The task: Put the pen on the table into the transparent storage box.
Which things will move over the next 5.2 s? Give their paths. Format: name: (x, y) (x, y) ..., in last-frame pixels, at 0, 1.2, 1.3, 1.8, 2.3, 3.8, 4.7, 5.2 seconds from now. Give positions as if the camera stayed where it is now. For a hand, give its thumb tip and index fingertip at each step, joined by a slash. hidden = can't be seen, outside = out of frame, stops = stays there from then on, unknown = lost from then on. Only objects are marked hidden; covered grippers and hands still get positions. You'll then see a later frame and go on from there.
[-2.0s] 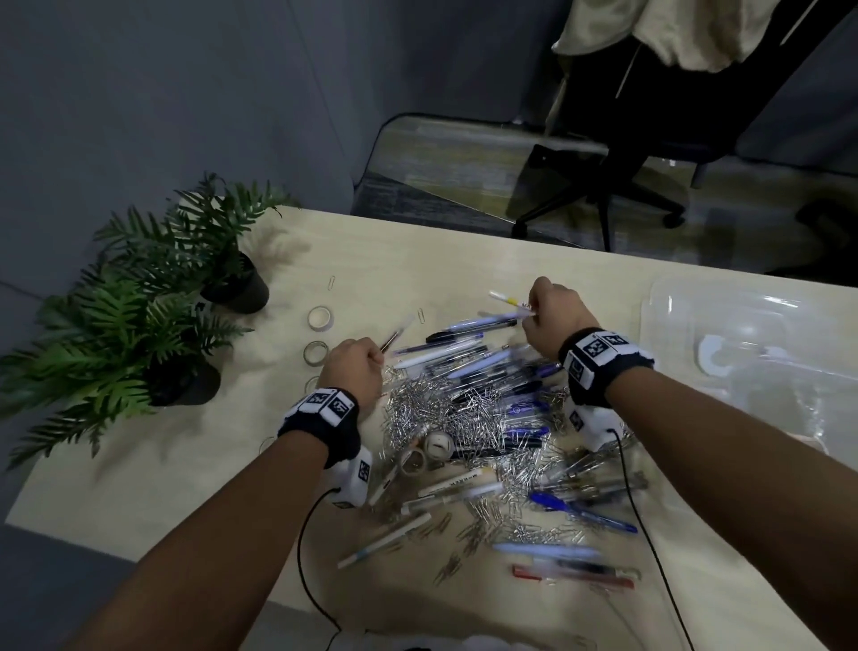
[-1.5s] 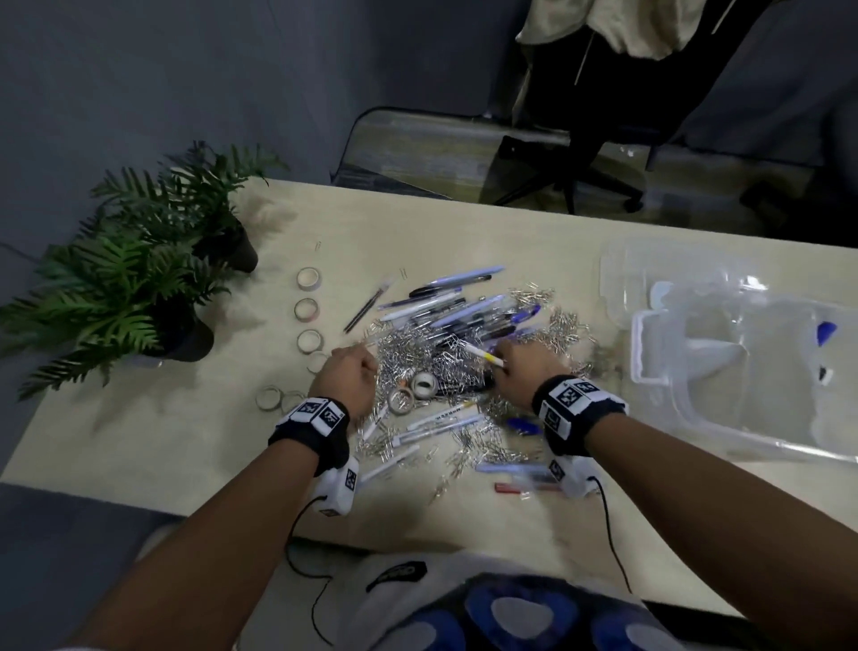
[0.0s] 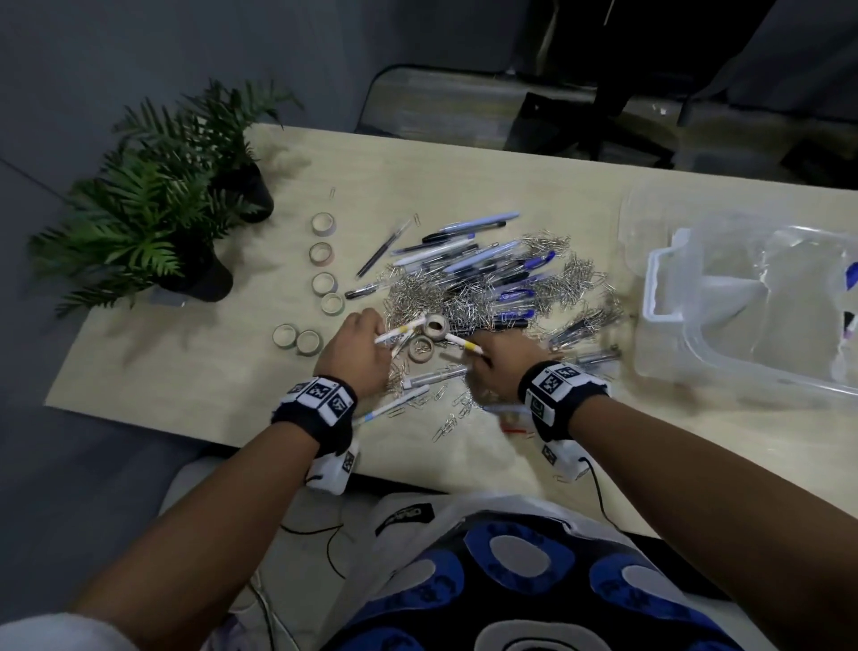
white markers with yellow band: (464, 344) (417, 350) (394, 355) (383, 366) (390, 349) (530, 386) (537, 336) (543, 337)
white markers with orange band: (399, 330) (346, 337) (342, 338) (334, 324) (345, 311) (426, 367) (391, 351) (431, 307)
left hand: (382, 346)/(381, 334) (346, 351)/(339, 366) (341, 348)/(335, 364) (335, 328)/(330, 351) (343, 318)/(347, 327) (426, 383)/(422, 393) (394, 376)/(394, 378) (434, 320)/(421, 310)
right hand: (469, 352)/(473, 354) (425, 354)/(423, 346) (400, 355)/(402, 346) (401, 369)/(390, 349) (413, 349)/(390, 311) (546, 406)/(556, 397) (546, 352)/(554, 350) (552, 357)/(553, 335)

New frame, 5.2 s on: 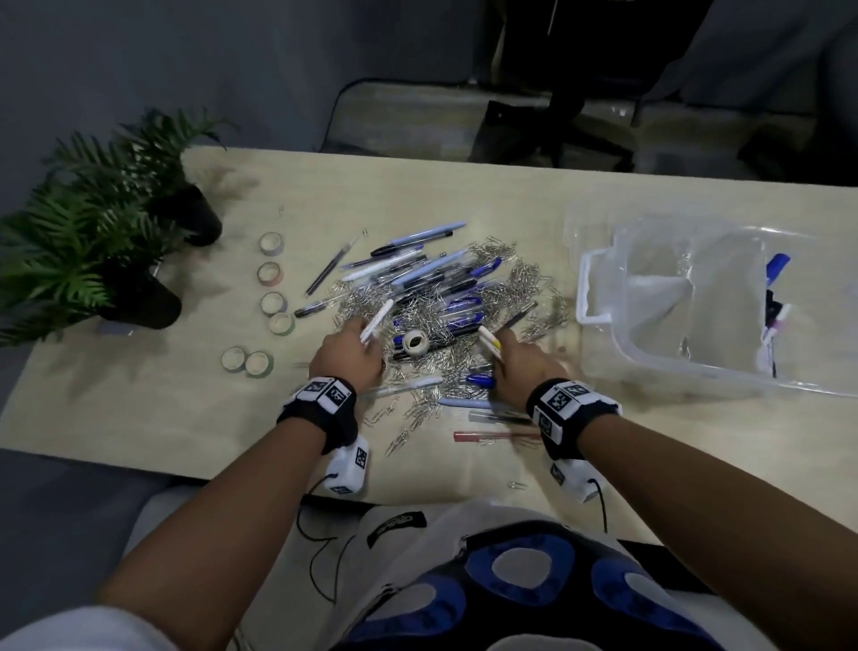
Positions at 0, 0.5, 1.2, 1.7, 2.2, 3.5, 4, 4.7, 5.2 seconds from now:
white markers with yellow band: (491, 344) (580, 288) outside outside (788, 337) stops
white markers with orange band: (377, 321) (492, 246) (791, 218) (812, 263) (778, 330) stops
light blue pen: (465, 403) (465, 403) (465, 403) (465, 403) (465, 403) (465, 403) (465, 403) (473, 393) (504, 416)
pen with dark blue cap: (483, 381) (483, 381) (483, 381) (483, 381) (483, 381) (483, 381) (483, 381) (514, 376) (539, 379)
left hand: (378, 334)/(367, 325) (495, 254)/(488, 272) (775, 236)/(780, 249) (808, 305)/(787, 304) (798, 268)/(806, 282) (464, 378)/(461, 378) (477, 397)/(478, 394) (447, 391)/(454, 380) (484, 409)/(481, 402)
right hand: (498, 364)/(499, 342) (573, 306)/(566, 308) outside/(844, 258) (854, 313)/(857, 298) (849, 287)/(825, 272) (514, 370)/(507, 367) (525, 392)/(518, 388) (529, 391)/(530, 385) (546, 390)/(542, 386)

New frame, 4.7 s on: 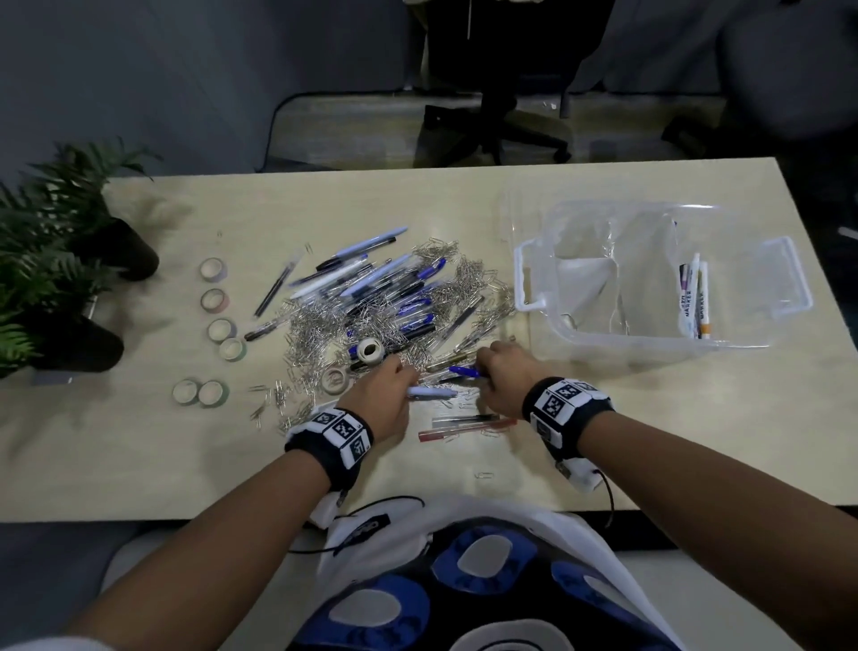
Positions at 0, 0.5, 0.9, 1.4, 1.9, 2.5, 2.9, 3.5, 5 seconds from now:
light blue pen: (430, 392) (463, 410) (470, 415) (414, 373) (407, 389) (386, 362) (382, 365) (363, 375) (374, 351)
pen with dark blue cap: (466, 370) (490, 370) (490, 371) (496, 369) (479, 366) (468, 371) (464, 365) (457, 359) (467, 380)
red pen: (465, 428) (465, 428) (465, 428) (465, 428) (465, 428) (465, 428) (465, 428) (465, 428) (454, 383)
slim white pen: (351, 403) (351, 403) (351, 403) hidden hidden hidden hidden (381, 386) (393, 344)
left hand: (406, 394)/(412, 382) (444, 406)/(441, 400) (449, 417)/(447, 404) (416, 388)/(415, 387) (392, 401)/(389, 397) (401, 368)/(401, 364) (392, 378)/(397, 379) (364, 384)/(358, 385) (394, 331)/(409, 333)
right hand: (484, 383)/(485, 377) (500, 380)/(496, 376) (498, 379)/(488, 364) (504, 377)/(499, 373) (482, 374)/(477, 366) (475, 375)/(479, 367) (477, 380)/(478, 371) (467, 367)/(466, 356) (454, 401)/(474, 398)

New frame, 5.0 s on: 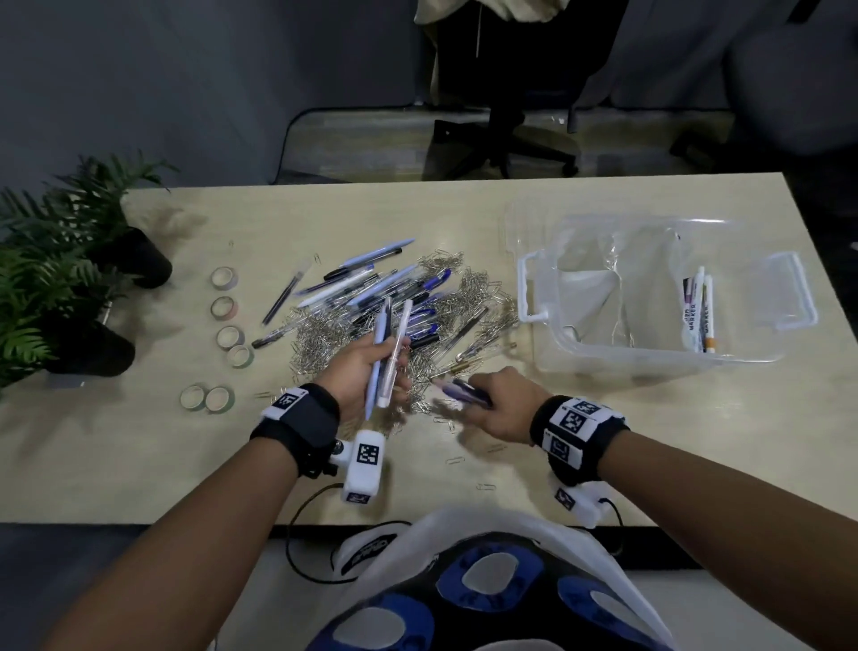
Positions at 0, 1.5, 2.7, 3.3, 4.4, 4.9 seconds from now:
pen with dark blue cap: (468, 391) (665, 268) hidden hidden hidden hidden
red pen: (456, 393) (661, 254) hidden hidden hidden hidden
bunch of pale blue pens: hidden hidden (377, 280) (386, 278) (348, 269) (346, 276)
bunch of clear blue-capped pens: hidden hidden hidden (419, 283) (414, 286) (400, 289)
left hand: (397, 340)/(412, 343) (651, 281)/(660, 284) (338, 294)/(346, 295) (359, 295)/(373, 284) (337, 293)/(333, 291) (334, 285)/(328, 285)
right hand: (455, 411)/(476, 408) (678, 281)/(681, 289) (421, 269)/(414, 274) (423, 326)/(410, 296) (432, 322)/(428, 311) (423, 297)/(428, 287)

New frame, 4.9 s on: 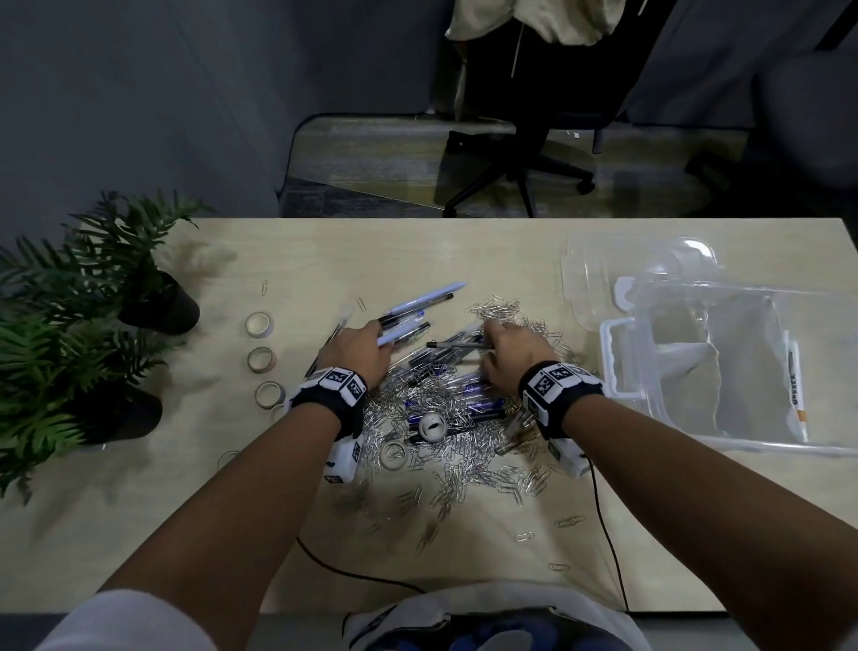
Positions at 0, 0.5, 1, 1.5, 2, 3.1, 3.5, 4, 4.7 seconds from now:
bunch of pale blue pens: (402, 330) (411, 342) (411, 338) (487, 278) (717, 262) (747, 385) hidden hidden hidden
bunch of clear blue-capped pens: (460, 345) (461, 346) (474, 346) (533, 275) (782, 271) (779, 395) (744, 418) hidden hidden
clear dark gel pen: (328, 342) (328, 342) (328, 342) (328, 342) (328, 342) (328, 342) (328, 342) (328, 342) (350, 318)
black and light blue pens: (421, 302) (421, 302) (421, 302) (421, 302) (421, 302) (421, 302) (421, 302) (411, 307) (398, 314)
left hand: (386, 337)/(377, 336) (386, 350)/(386, 344) (392, 347)/(393, 340) (487, 294)/(480, 306) (703, 285)/(709, 287) (727, 357)/(722, 363) (734, 325)/(746, 337) (483, 284)/(493, 293) (360, 350)/(364, 336)
right hand: (485, 354)/(489, 342) (498, 371)/(489, 345) (492, 376)/(498, 365) (535, 322)/(533, 308) (753, 316)/(736, 314) (793, 369)/(762, 366) (772, 350)/(744, 341) (564, 315)/(550, 316) (438, 316)/(419, 304)

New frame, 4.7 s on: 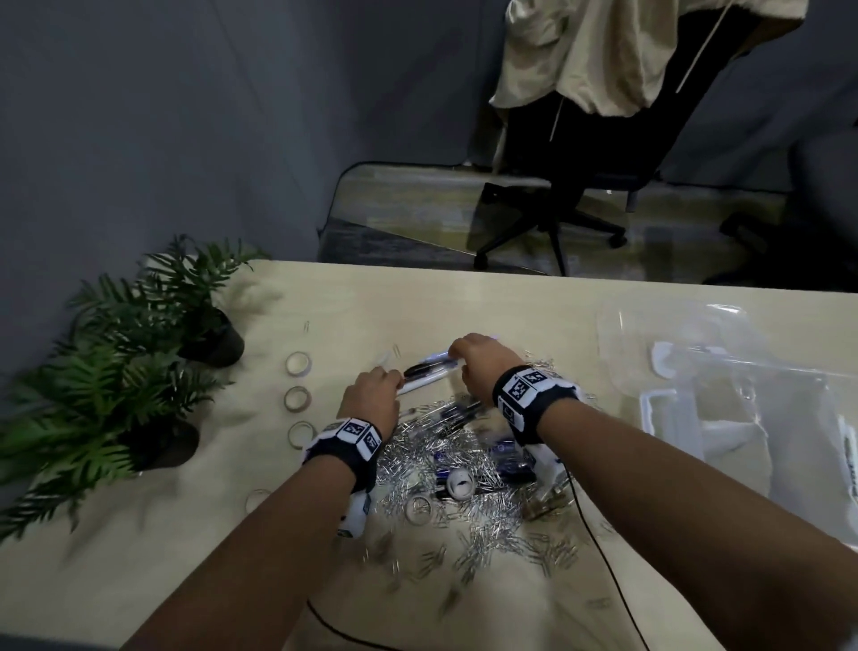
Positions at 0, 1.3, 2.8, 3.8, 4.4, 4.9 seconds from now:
clear dark gel pen: (385, 364) (381, 363) (347, 376) (379, 329) (805, 352) (807, 410)
white pen with blue tip: (426, 380) (429, 394) (349, 369) (382, 321) (820, 333) (820, 402)
black and light blue pens: (432, 364) (436, 387) (405, 410) (471, 337) (837, 380) (829, 419)
left hand: (392, 397)/(397, 383) (395, 396)/(400, 387) (343, 383)/(326, 396) (387, 349)/(390, 355) (822, 369)/(812, 385) (823, 446)/(791, 441)
right hand: (472, 370)/(454, 357) (462, 385)/(455, 373) (416, 415)/(412, 408) (495, 353)/(493, 349) outside/(847, 417) outside/(852, 492)

